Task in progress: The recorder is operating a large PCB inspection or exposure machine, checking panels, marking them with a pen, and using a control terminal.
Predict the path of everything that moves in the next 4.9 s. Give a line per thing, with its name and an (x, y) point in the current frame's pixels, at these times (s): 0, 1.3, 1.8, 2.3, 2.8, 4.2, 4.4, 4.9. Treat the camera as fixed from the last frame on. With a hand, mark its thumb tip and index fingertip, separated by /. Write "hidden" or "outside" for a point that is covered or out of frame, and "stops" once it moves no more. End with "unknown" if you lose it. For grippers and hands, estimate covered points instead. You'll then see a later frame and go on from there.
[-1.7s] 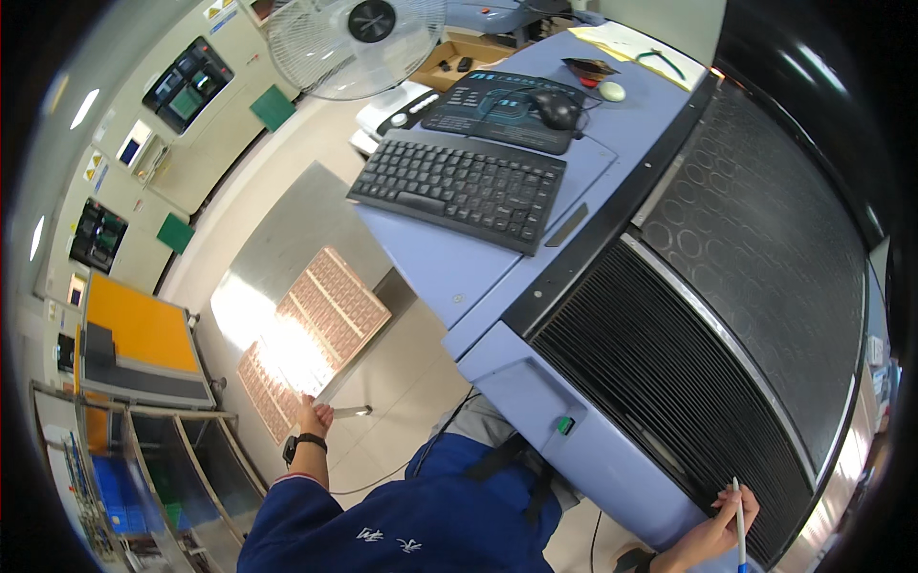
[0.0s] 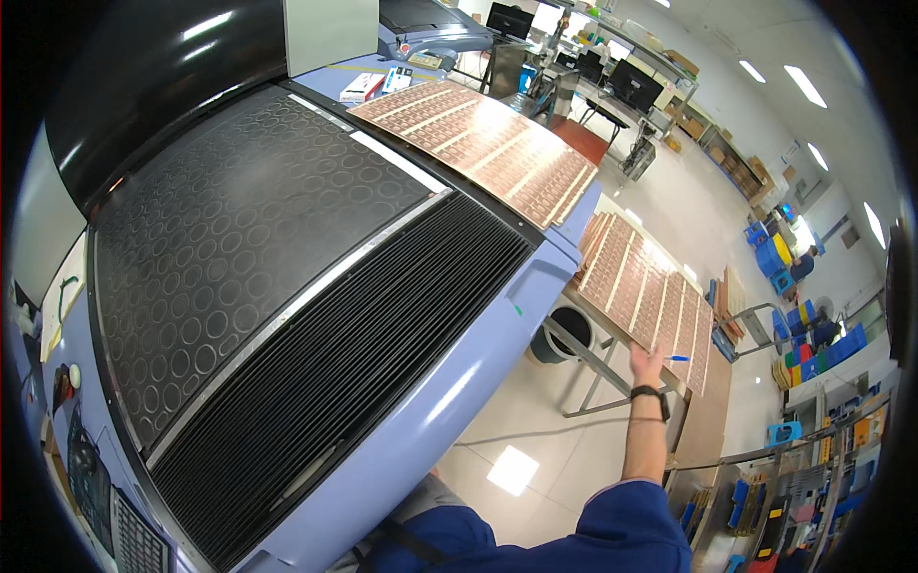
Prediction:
copper PCB panel: (648, 298) (254, 193) (286, 246) (333, 81) (163, 249) (184, 304) (183, 316) (176, 323)
white pen with blue cap: (671, 358) (424, 446) (518, 373) (598, 245) (292, 163) (282, 390) (282, 404) (287, 398)
right hand: (657, 336)/(647, 331) (333, 383)/(314, 374) (467, 335)/(466, 328) (507, 183)/(510, 149) (223, 122)/(213, 100) (246, 388)/(238, 344) (246, 400)/(236, 354) (257, 404)/(238, 358)

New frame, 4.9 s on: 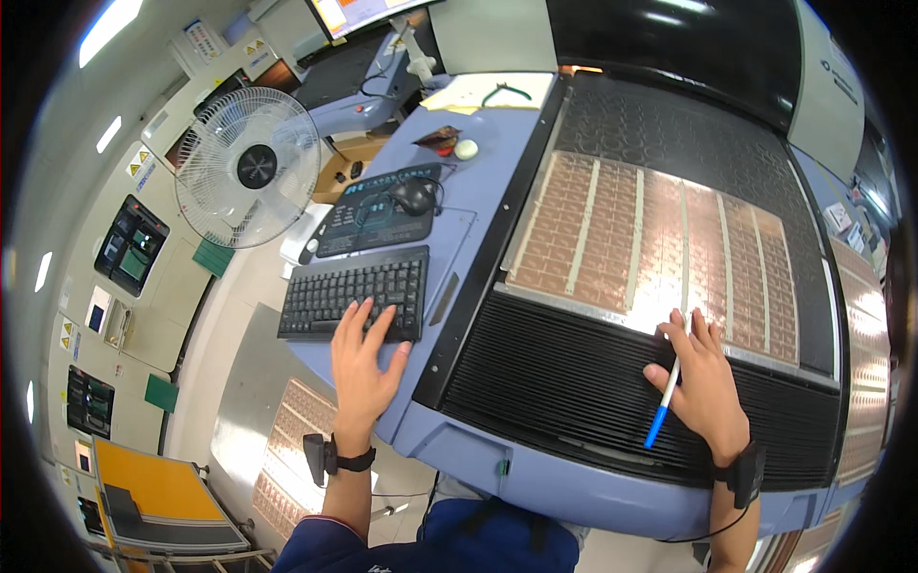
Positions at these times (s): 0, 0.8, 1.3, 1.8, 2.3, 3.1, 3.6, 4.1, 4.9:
copper PCB panel: (657, 251) (652, 94) stops
white pen with blue cap: (667, 395) (664, 389) (648, 364) (612, 258) (624, 257) (601, 258) (600, 257) (602, 254) (595, 249)
left hand: (396, 344)/(387, 317) (371, 325)/(342, 305) (626, 391)/(612, 370) (600, 315)/(581, 321) (600, 322)/(585, 319) (583, 307)/(568, 312) (576, 307)/(565, 311) stops
right hand: (647, 373)/(668, 329) (646, 370)/(662, 324) (648, 349)/(681, 280) (565, 387)/(563, 342) (300, 467)/(338, 464) (308, 453)/(326, 449) (311, 460)/(329, 454) (312, 465)/(332, 454) (296, 457)/(321, 452)

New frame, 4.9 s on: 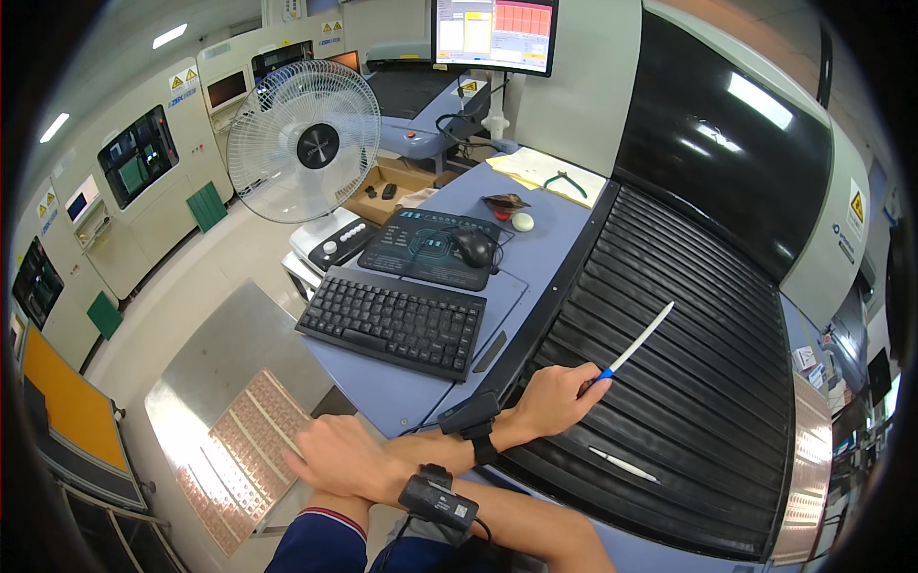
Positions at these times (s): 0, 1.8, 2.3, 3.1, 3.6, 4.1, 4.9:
copper PCB panel: (689, 229) (689, 229) (689, 229) (689, 229) (689, 229) (689, 229) (670, 348)
white pen with blue cap: (634, 347) (627, 452) (634, 448) (631, 447) (700, 422) (723, 421) (682, 438)
left hand: (607, 383)/(595, 387) (586, 461)/(590, 448) (591, 457)/(595, 443) (592, 457)/(598, 443) (565, 357)/(558, 350) (567, 350)/(562, 311) (582, 352)/(581, 323)
right hand: (293, 457)/(319, 458) (626, 459)/(644, 425) (631, 455)/(647, 425) (630, 454)/(646, 424) (695, 427)/(714, 402) (723, 412)/(729, 404) (671, 434)/(688, 407)

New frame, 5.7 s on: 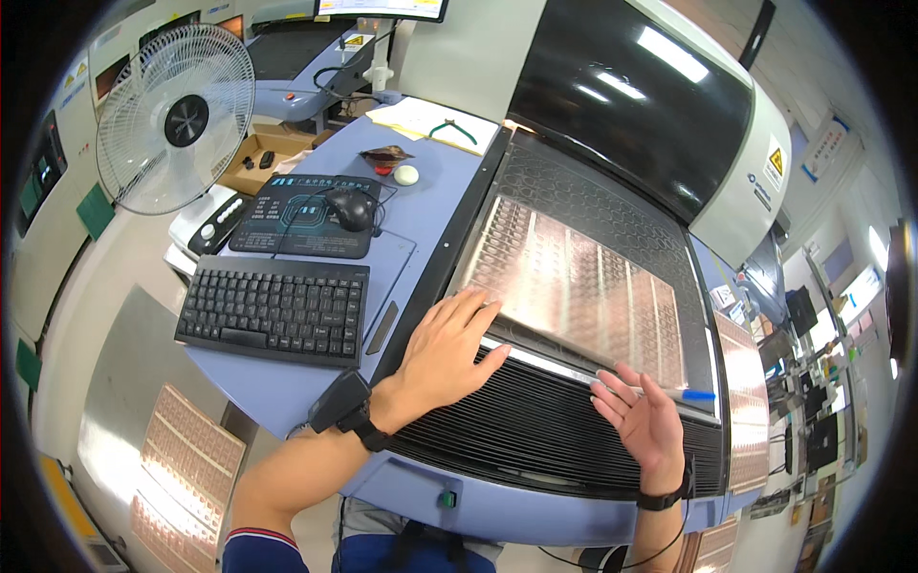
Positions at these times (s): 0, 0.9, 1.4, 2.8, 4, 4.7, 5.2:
copper PCB panel: (577, 286) (588, 307) (582, 300) (626, 190) hidden hidden hidden
white pen with blue cap: (680, 393) (637, 410) (623, 408) (637, 399) (659, 407) (662, 386) (654, 393)
left hand: (504, 346)/(495, 300) (477, 366)/(472, 318) (464, 365)/(459, 321) (316, 530)/(319, 536) (312, 502)/(316, 506) (366, 524)/(365, 514) outside
right hand: (647, 371)/(626, 364) (629, 391)/(637, 372) (615, 397)/(624, 378) (633, 372)/(639, 356) (663, 355)/(659, 344) (659, 351)/(649, 340) (649, 355)/(639, 343)

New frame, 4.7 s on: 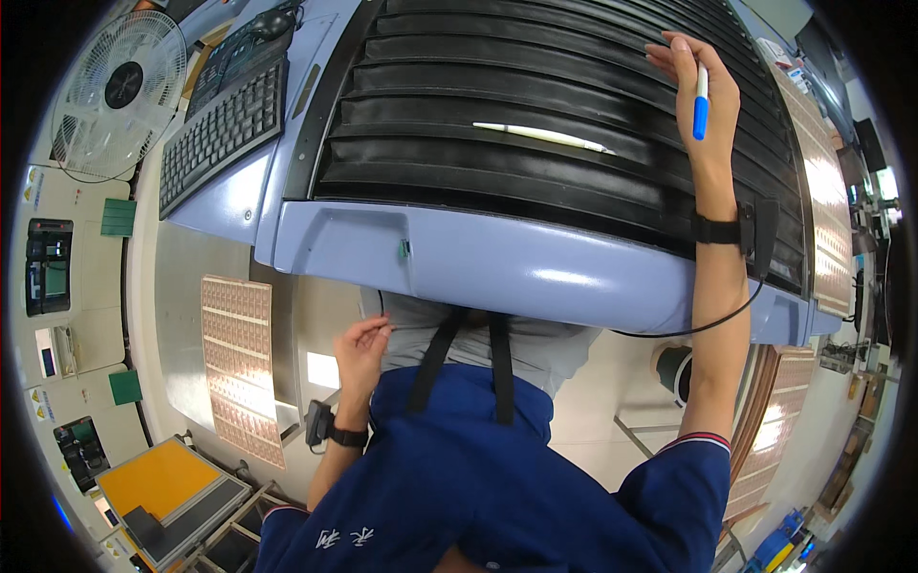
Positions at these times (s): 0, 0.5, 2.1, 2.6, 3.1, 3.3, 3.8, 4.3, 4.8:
white pen with blue cap: (701, 97) (691, 103) (609, 100) (583, 94) (569, 84) (573, 93) (563, 137) (579, 132) (592, 139)
left hand: (385, 328)/(384, 315) (529, 505)/(564, 495) outside unknown
right hand: (678, 41)/(663, 36) (662, 42)/(648, 37) (579, 48)/(574, 41) (578, 50)/(576, 42) (557, 47)/(557, 43) (566, 52)/(565, 46) (522, 99)/(521, 84) (532, 102)/(534, 85) (551, 103)/(552, 93)

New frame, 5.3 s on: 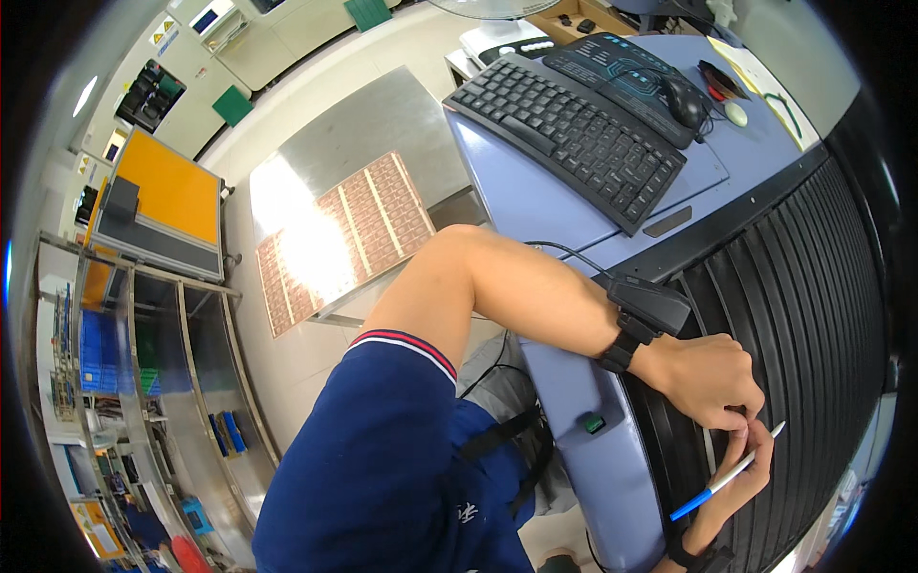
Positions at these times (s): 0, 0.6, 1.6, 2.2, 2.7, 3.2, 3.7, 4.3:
copper PCB panel: hidden hidden hidden hidden hidden (828, 388) (835, 391) (651, 318)
white pen with blue cap: (727, 474) (548, 487) (796, 441) (784, 467) (785, 479) (765, 452) (749, 484) (703, 559)
left hand: (733, 428)/(732, 415) (743, 393)/(739, 387) (754, 376)/(760, 363) (761, 324)/(761, 311) (743, 289)/(758, 235) (721, 306)/(738, 260) (746, 351)/(746, 254) (495, 277)/(511, 205)
right hand: (743, 425)/(745, 419) (482, 458)/(491, 415) (808, 425)/(822, 415) (795, 455)/(810, 444) (794, 468)/(808, 460) (768, 441)/(787, 434) (764, 462)/(785, 461) (704, 522)/(703, 511)

